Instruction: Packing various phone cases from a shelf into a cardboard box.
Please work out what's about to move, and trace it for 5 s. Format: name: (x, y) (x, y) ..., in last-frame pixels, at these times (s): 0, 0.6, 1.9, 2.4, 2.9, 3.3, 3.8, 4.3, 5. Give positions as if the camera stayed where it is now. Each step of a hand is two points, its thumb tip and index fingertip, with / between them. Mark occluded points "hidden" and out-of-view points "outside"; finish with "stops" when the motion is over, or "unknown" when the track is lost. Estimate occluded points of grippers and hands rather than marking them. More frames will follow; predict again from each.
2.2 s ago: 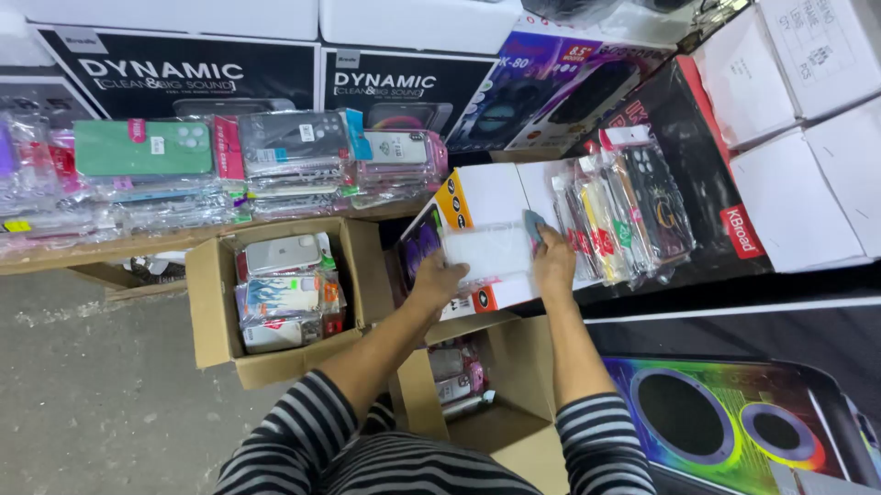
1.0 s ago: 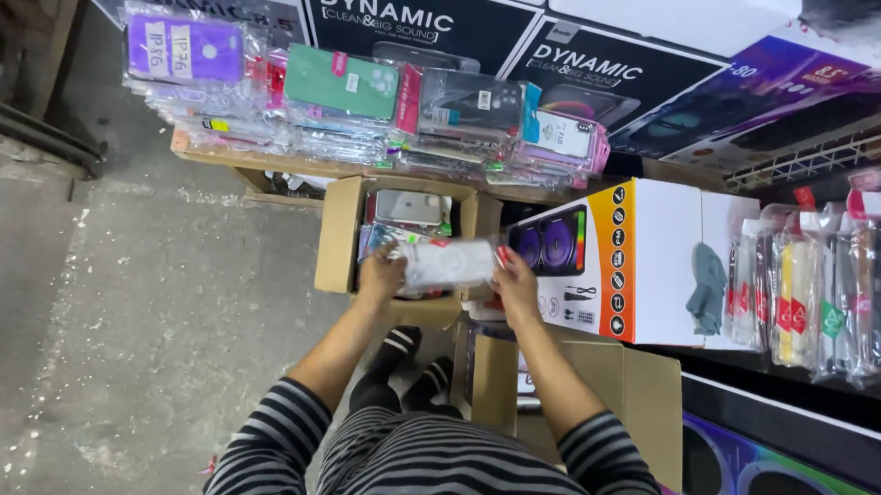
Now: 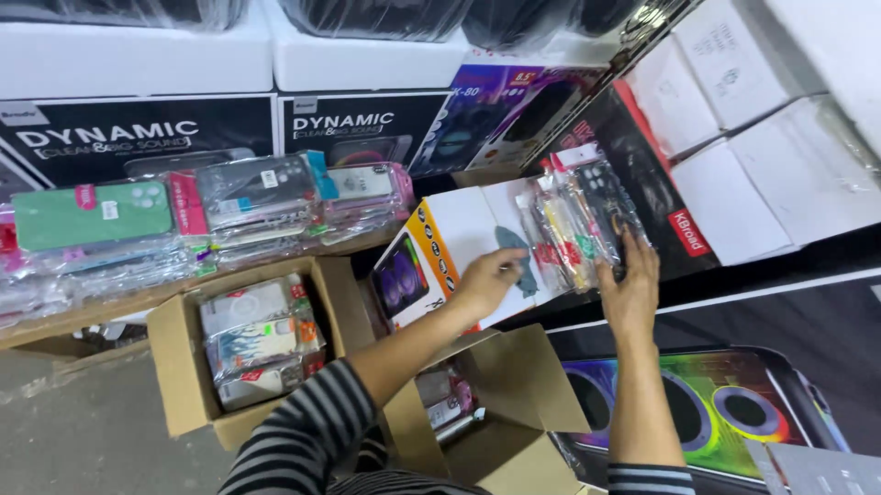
packaged black phone case with gold design: (610, 209) (526, 190) (469, 270) (469, 278) (464, 265) (460, 270) (456, 274) (437, 273) (291, 334)
gray-green wiping cloth: (518, 258) hidden (470, 223) (487, 282) (532, 259) (451, 262) (498, 246) (507, 256) (507, 256)
left hand: (521, 273)/(528, 253) (536, 216)/(535, 213) (471, 275)/(451, 247) (466, 282)/(445, 254) (469, 283)/(478, 271) (443, 283)/(430, 278) (436, 280)/(431, 274) (392, 307)/(404, 294) (211, 364)/(209, 344)
right hand: (599, 263)/(625, 233) (543, 266)/(546, 242) (489, 233)/(470, 219) (502, 302)/(487, 283) (533, 277)/(534, 257) (465, 291)/(455, 267) (510, 262)/(500, 246) (468, 257)/(469, 262) (300, 333)/(309, 313)

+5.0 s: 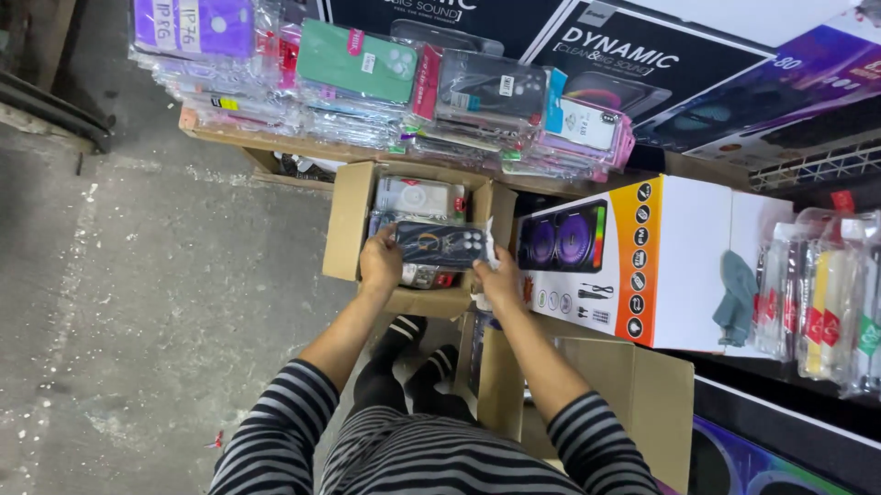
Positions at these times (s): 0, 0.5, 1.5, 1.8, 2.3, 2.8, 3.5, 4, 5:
packaged black phone case with gold design: (439, 245) (421, 243) (395, 235) (386, 244) stops
packaged brown phone case with pink header: outside outside outside outside outside outside outside outside (642, 312)
gray-green wiping cloth: (735, 298) (735, 298) (735, 298) (735, 298) (735, 298) (735, 298) (735, 298) (735, 298) (669, 338)
left hand: (393, 246)/(398, 227) (403, 244)/(408, 226) (453, 244)/(456, 237) (586, 375)/(571, 361) (640, 482)/(628, 475) (736, 443)/(726, 437) (756, 424)/(745, 420) (742, 418)/(741, 414) (645, 341)/(657, 302)
right hand: (474, 262)/(488, 247) (457, 258)/(472, 246) (476, 214)/(476, 208) (529, 240)/(525, 241) (577, 365)/(572, 359) (811, 451)/(805, 443) outside outside (702, 394)/(700, 366)

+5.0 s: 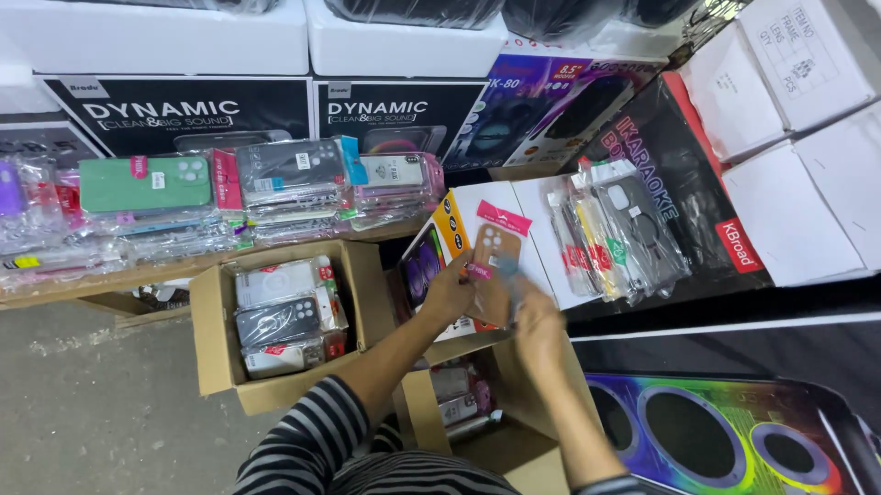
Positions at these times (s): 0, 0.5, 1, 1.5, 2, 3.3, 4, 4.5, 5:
packaged brown phone case with pink header: (494, 271) (494, 280) (498, 270) (485, 244) (491, 266) (470, 239) (349, 330) (264, 327) (288, 321)
gray-green wiping cloth: (509, 279) (487, 212) (488, 274) (553, 250) (523, 246) (539, 250) (557, 265) stops
left hand: (473, 286)/(472, 253) (475, 286)/(478, 258) (477, 288)/(479, 262) (471, 258)/(467, 243) (461, 281)/(432, 243) (436, 273)/(430, 246) (315, 347)/(311, 335) (249, 350)/(227, 335) (368, 284)/(364, 268)
right hand: (520, 303)/(509, 284) (499, 229)/(481, 211) (497, 303)/(482, 281) (558, 271)/(558, 251) (529, 279)/(528, 249) (542, 263)/(545, 249) (397, 323)/(406, 299) (333, 331)/(352, 299) (515, 278)/(516, 256)

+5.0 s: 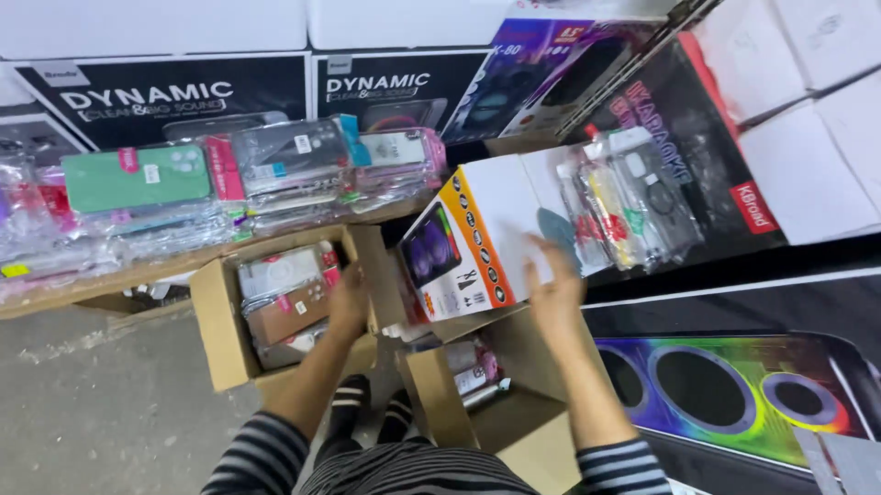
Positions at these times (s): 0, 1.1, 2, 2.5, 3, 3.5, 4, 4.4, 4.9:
packaged smoky gray phone case with ring: (655, 195) (490, 230) (501, 263) (503, 260) (503, 256) (514, 263) (507, 265) (497, 258) (440, 278)
gray-green wiping cloth: (557, 234) (536, 233) (475, 211) (503, 237) (524, 249) (547, 231) (491, 237) (535, 231) (549, 235)
left hand: (367, 280)/(362, 264) (496, 251)/(490, 250) (491, 285)/(482, 250) (489, 287)/(480, 252) (481, 279)/(477, 262) (508, 299)/(505, 264) (474, 279)/(463, 260) (462, 276)/(451, 258) (399, 299)/(413, 290)
right hand: (526, 262)/(526, 240) (552, 250)/(553, 229) (497, 227)/(479, 204) (520, 262)/(507, 241) (544, 274)/(530, 255) (555, 257)/(554, 236) (507, 257)/(495, 239) (543, 252)/(537, 234) (492, 254)/(489, 243)

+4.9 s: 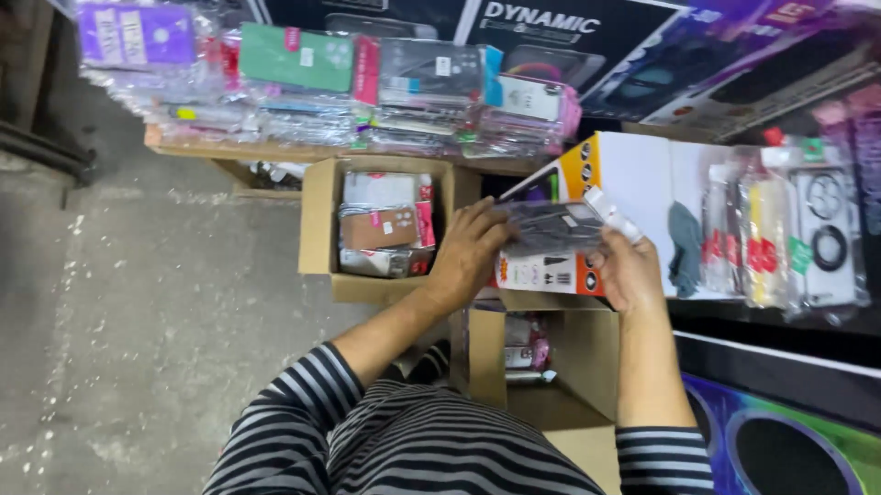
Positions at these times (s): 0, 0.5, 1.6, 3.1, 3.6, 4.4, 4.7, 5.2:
packaged smoky gray phone case with ring: (553, 227) (388, 235) (382, 261) stops
packaged clear phone case with black rings: (826, 237) hidden (826, 229) (603, 240) (603, 240) (656, 195) (623, 250) (606, 242)
gray-green wiping cloth: (684, 247) (684, 247) (684, 247) (617, 174) (623, 222) (698, 264) (675, 240) (616, 206)
left hand: (501, 234)/(518, 232) (346, 239)/(346, 230) (713, 271)/(732, 253) (582, 241)/(591, 215) (581, 238)/(591, 213) (607, 206)/(639, 194) (611, 270)/(628, 233) (579, 243)/(572, 221)
right hand: (608, 231)/(609, 220) (423, 245)/(436, 244) (789, 281)/(827, 259) (635, 198)/(632, 169) (626, 255)/(623, 226) (700, 279)/(710, 257) (680, 264)/(692, 238) (631, 222)/(619, 204)

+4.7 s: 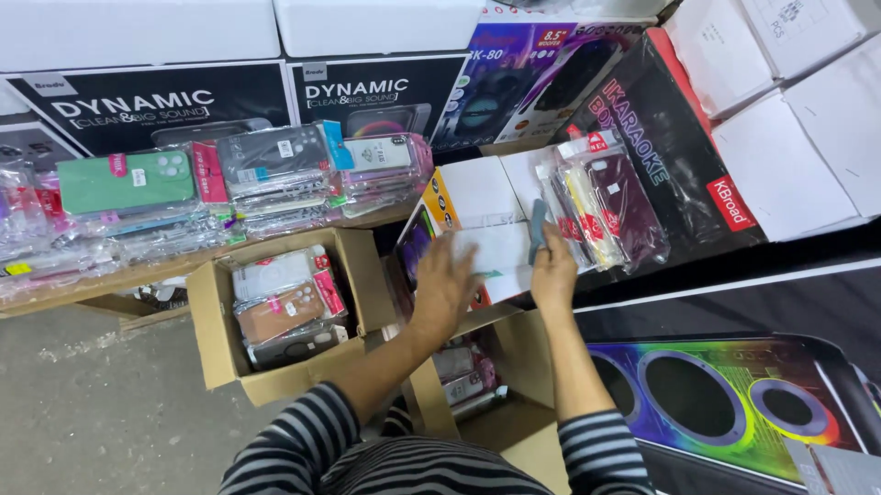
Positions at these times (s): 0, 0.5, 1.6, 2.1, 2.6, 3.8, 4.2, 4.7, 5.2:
packaged clear phone case with black rings: (493, 256) (488, 251) (404, 260) (295, 275) (271, 269) stops
packaged maroon phone case: (626, 203) (626, 203) (626, 203) (626, 203) (626, 203) (476, 221) (474, 241) (479, 256) (482, 251)
gray-green wiping cloth: (537, 230) (478, 218) (535, 224) (535, 224) (535, 224) (528, 213) (503, 233) (483, 191) (488, 233)
left hand: (482, 279)/(479, 244) (456, 263)/(446, 245) (330, 287)/(322, 265) (231, 300)/(221, 289) (313, 257)/(307, 245) (461, 230)/(456, 227) (460, 263)/(450, 234) (460, 274)/(456, 247) (457, 267)/(454, 242)
right hand: (542, 251)/(542, 226) (488, 230)/(474, 218) (438, 253)/(443, 242) (318, 275)/(324, 270) (366, 265)/(362, 248) (525, 236)/(525, 212) (504, 260)/(495, 252) (491, 199)/(475, 189) (496, 260)/(487, 253)

